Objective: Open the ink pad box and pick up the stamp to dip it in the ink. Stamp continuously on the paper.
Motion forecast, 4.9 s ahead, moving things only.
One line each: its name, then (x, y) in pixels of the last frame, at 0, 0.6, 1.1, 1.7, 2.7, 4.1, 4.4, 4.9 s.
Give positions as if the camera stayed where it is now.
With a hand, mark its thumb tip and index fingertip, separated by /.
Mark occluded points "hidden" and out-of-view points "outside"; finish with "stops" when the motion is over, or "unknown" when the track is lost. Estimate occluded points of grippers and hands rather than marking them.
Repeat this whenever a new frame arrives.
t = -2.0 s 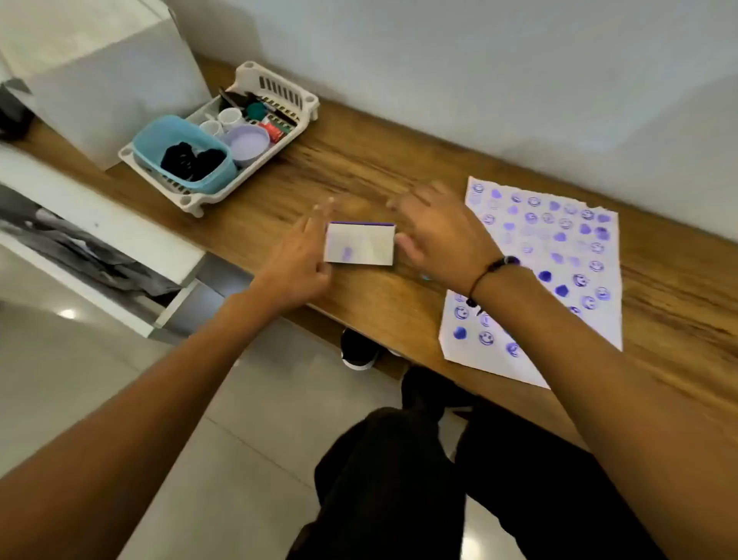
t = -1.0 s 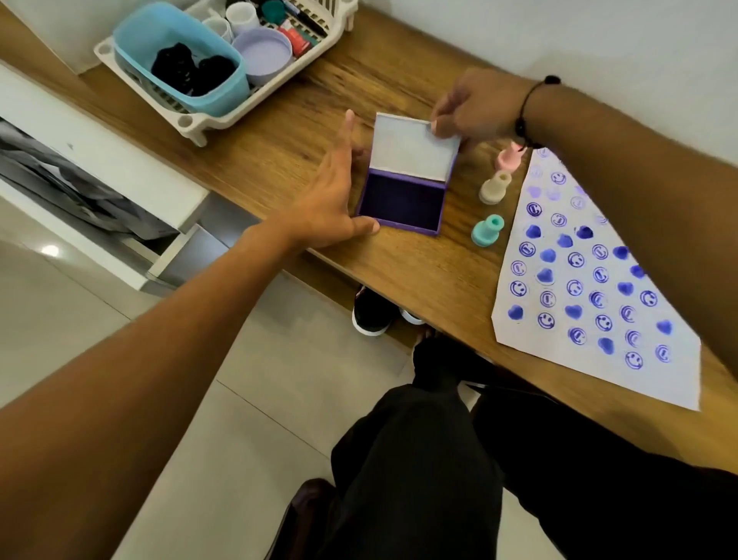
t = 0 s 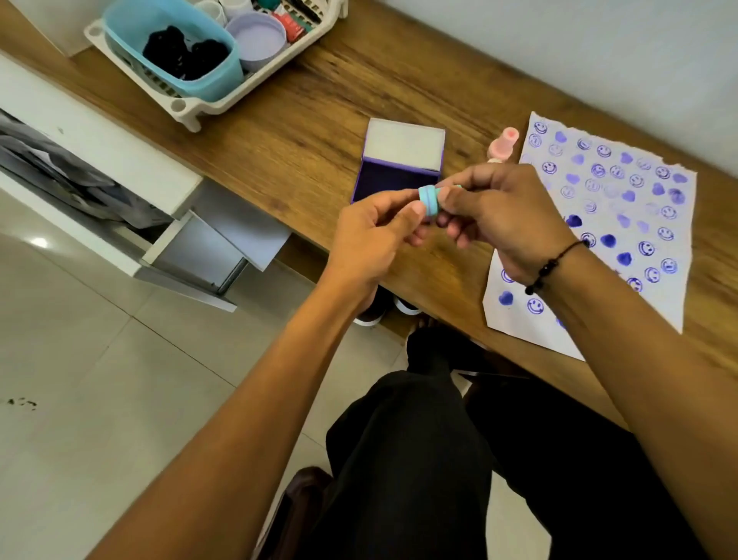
teal stamp: (436, 199) (406, 166) (389, 182) (388, 185) (688, 358) (700, 347) outside outside
teal stamp cap: (426, 201) (337, 182) (349, 173) (350, 172) (628, 316) (626, 303) (662, 300) (674, 294)
left hand: (413, 205)/(419, 192) (340, 185)/(349, 189) (350, 173)/(356, 173) (353, 170)/(360, 179) (648, 308)/(650, 321) (642, 302)/(649, 317) (669, 300)/(687, 320) (679, 299)/(702, 317)
right hand: (441, 191)/(430, 196) (405, 156)/(401, 146) (391, 182)/(387, 167) (393, 180)/(385, 164) (683, 356)/(678, 343) (684, 345)/(681, 326) outside (720, 308)/outside

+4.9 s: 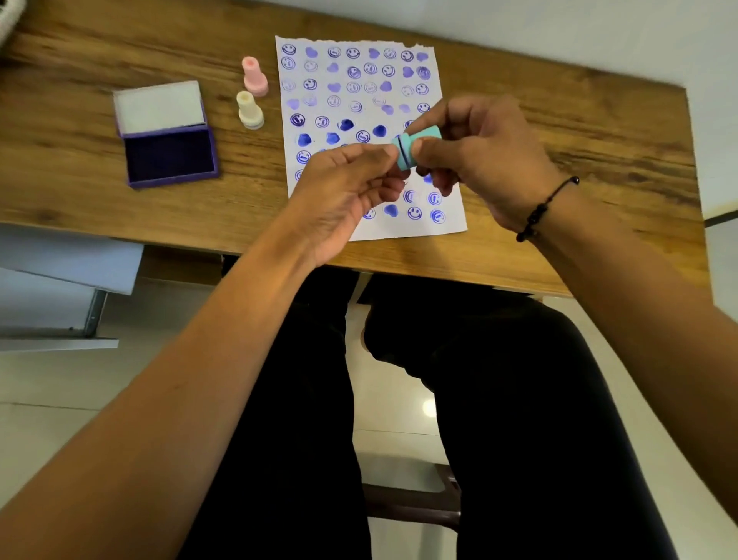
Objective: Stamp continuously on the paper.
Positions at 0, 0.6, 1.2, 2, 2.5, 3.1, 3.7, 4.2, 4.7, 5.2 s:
teal stamp: (420, 143) (240, 111) (168, 148) (437, 178) (435, 203) (387, 216) (379, 223) (380, 225) (416, 169) (396, 172)
teal stamp cap: (400, 152) (185, 155) (134, 157) (362, 163) (381, 165) (369, 179) (367, 178) (364, 175) (368, 177) (379, 179)
left hand: (391, 153)/(403, 160) (180, 154)/(195, 158) (130, 149)/(136, 155) (360, 154)/(365, 167) (381, 152)/(386, 168) (366, 172)/(371, 184) (360, 171)/(364, 186) (358, 167)/(364, 181) (362, 170)/(374, 182) (372, 178)/(384, 190)
right hand: (411, 147)/(410, 138) (233, 115)/(231, 107) (165, 146)/(166, 137) (425, 184)/(427, 176) (427, 205)/(425, 196) (381, 214)/(379, 204) (380, 220)/(372, 206) (380, 224)/(368, 210) (412, 176)/(413, 165) (387, 175)/(389, 169)

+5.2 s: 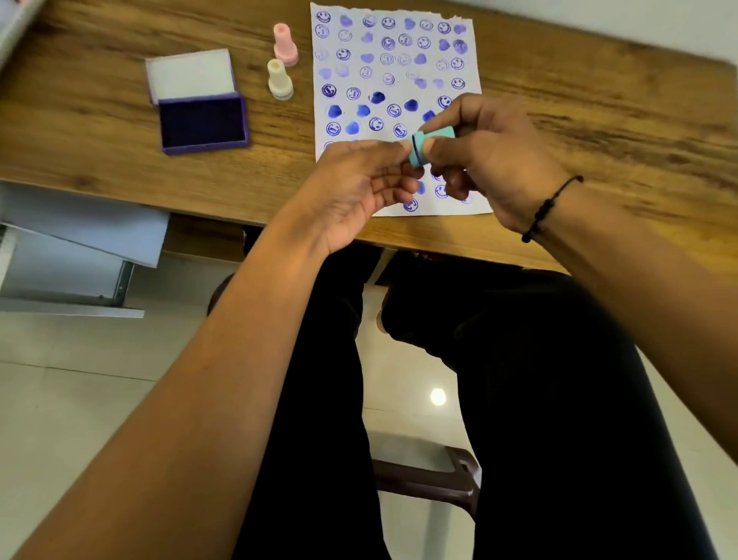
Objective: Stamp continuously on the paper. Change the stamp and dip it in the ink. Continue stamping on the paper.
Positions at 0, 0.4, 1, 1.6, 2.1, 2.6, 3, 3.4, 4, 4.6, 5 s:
teal stamp: (432, 143) (350, 118) (287, 118) stops
teal stamp cap: (414, 151) (336, 129) (290, 128) stops
cream stamp: (279, 79) (279, 79) (279, 79) (244, 63) (193, 84) (203, 120) (203, 129) (203, 130) (295, 104) (394, 190) (385, 200)
cream stamp cap: (281, 92) (281, 92) (281, 92) (242, 72) (189, 96) (171, 139) (180, 140) (176, 142) (258, 137) (363, 175) (362, 176)
left hand: (407, 150)/(419, 162) (326, 124)/(338, 133) (255, 105)/(264, 102) (226, 72)/(230, 69) (177, 91)/(176, 90) (168, 134)/(162, 128) (176, 138)/(170, 125) (175, 144)/(160, 131) (255, 133)/(255, 130) (361, 170)/(366, 165) (357, 168)/(365, 165)
right hand: (422, 146)/(426, 140) (336, 119)/(336, 118) (276, 83)/(291, 79) (234, 47)/(233, 53) (173, 73)/(167, 81) (190, 108)/(192, 99) (196, 125)/(187, 108) (195, 130)/(180, 112) (283, 101)/(290, 98) (390, 184)/(389, 181) (377, 195)/(380, 191)

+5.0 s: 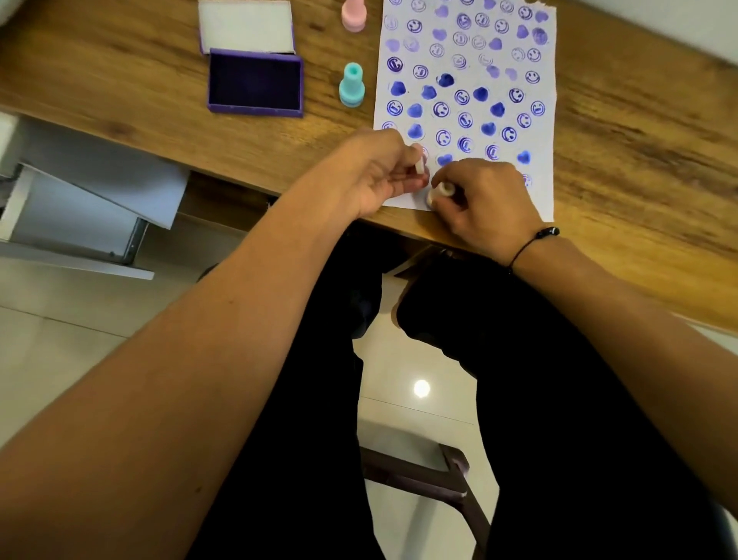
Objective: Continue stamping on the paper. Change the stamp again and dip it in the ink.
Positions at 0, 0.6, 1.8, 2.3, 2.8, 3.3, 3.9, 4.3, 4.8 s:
cream stamp: (441, 193) (437, 193) (498, 149) (460, 134) (349, 130) (346, 125) stops
cream stamp cap: (420, 163) (419, 158) (420, 141) (437, 137) (345, 141) stops
pink stamp: (354, 12) (354, 12) (354, 12) (354, 12) (354, 12) (354, 12) (293, 5) (257, 24) (262, 80)
pink stamp cap: (354, 24) (354, 24) (354, 24) (354, 24) (354, 24) (354, 24) (283, 18) (245, 40) (219, 84)
left hand: (416, 154)/(426, 151) (417, 151)/(425, 146) (419, 133)/(429, 133) (438, 125)/(441, 136) (307, 101)/(313, 106) (316, 72)/(328, 72) outside/(273, 3) (231, 30)/(233, 27) (210, 83)/(207, 71)
right hand: (435, 186)/(436, 182) (434, 187)/(435, 182) (486, 150)/(502, 156) (447, 135)/(452, 125) (341, 119)/(352, 115) outside outside (237, 22)/(225, 14) (247, 59)/(252, 53)

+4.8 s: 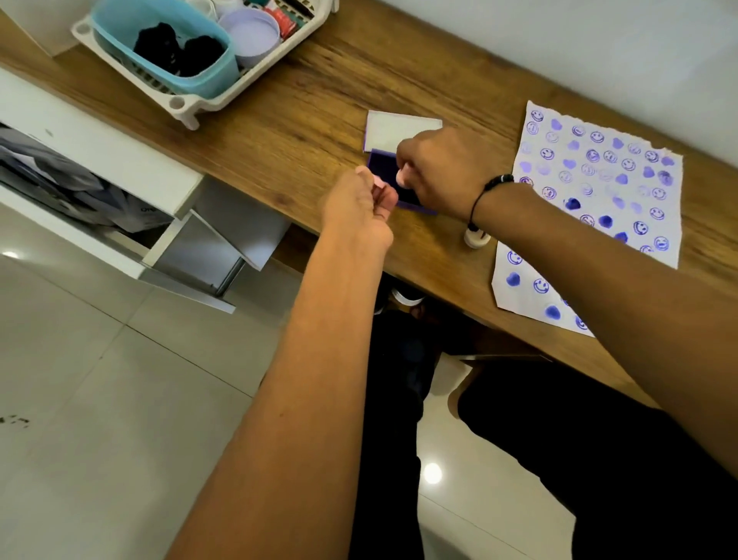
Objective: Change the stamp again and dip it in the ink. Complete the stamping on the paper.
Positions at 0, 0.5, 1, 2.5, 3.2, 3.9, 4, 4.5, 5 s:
pink stamp: (402, 177) (402, 180) (402, 177) (529, 300) (529, 301) (611, 261) (606, 261) (573, 236) (486, 142)
pink stamp cap: (374, 178) (374, 185) (408, 202) (510, 277) (507, 277) (526, 267) (540, 267) (540, 236) (479, 150)
left hand: (375, 180)/(382, 175) (368, 179)/(379, 181) (407, 203)/(416, 201) (510, 269)/(528, 274) (511, 273)/(529, 276) (535, 271)/(547, 271) (553, 270)/(566, 276) (550, 225)/(564, 246) (437, 113)/(454, 129)
right hand: (406, 164)/(406, 158) (406, 170)/(405, 162) (408, 170)/(402, 163) (535, 292)/(536, 285) (538, 294)/(535, 287) (605, 266)/(608, 256) (602, 268)/(605, 258) (565, 237)/(563, 232) (490, 137)/(495, 132)

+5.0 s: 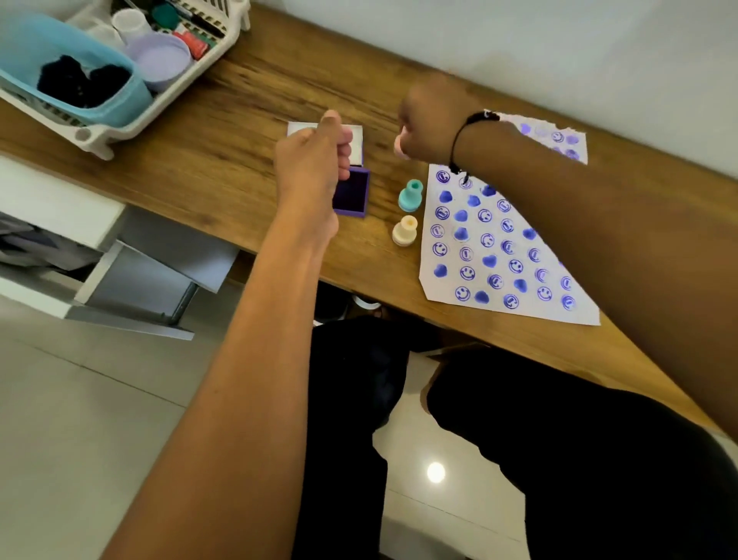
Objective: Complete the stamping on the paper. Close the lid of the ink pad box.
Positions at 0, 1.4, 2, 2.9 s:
white ink pad lid: (334, 141) (330, 125) (333, 159) (319, 186)
pink stamp: (401, 143) (399, 159) stops
pink stamp cap: (399, 151) (399, 169) (399, 169) hidden
left hand: (337, 120)/(355, 134) (280, 115)/(286, 104) (267, 141)/(283, 106) (289, 181)/(299, 139)
right hand: (403, 138)/(409, 132) (324, 106)/(337, 145) (314, 174)/(326, 169) (318, 210)/(327, 163)

